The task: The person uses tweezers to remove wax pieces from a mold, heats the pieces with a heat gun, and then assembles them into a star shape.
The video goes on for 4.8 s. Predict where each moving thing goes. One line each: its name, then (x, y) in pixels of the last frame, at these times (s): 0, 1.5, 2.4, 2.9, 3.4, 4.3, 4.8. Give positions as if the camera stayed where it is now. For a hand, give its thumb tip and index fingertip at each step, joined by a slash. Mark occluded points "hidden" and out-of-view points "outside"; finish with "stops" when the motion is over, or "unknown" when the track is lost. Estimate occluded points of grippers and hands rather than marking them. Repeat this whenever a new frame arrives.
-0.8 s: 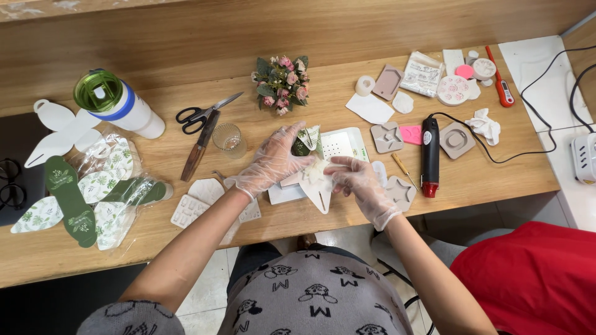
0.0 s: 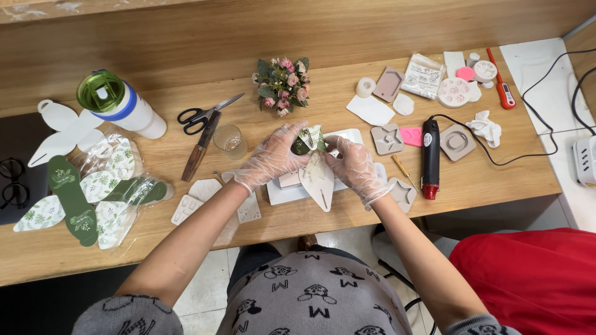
left hand: (309, 158)/(307, 122) (310, 158)/(304, 117) (309, 153)/(307, 114) (308, 153)/(317, 115) (309, 153)/(314, 127) stops
right hand: (324, 158)/(325, 143) (329, 159)/(330, 145) (321, 149)/(317, 138) (326, 148)/(319, 137) (336, 159)/(338, 143) (321, 174)/(332, 154) (320, 173)/(331, 154)

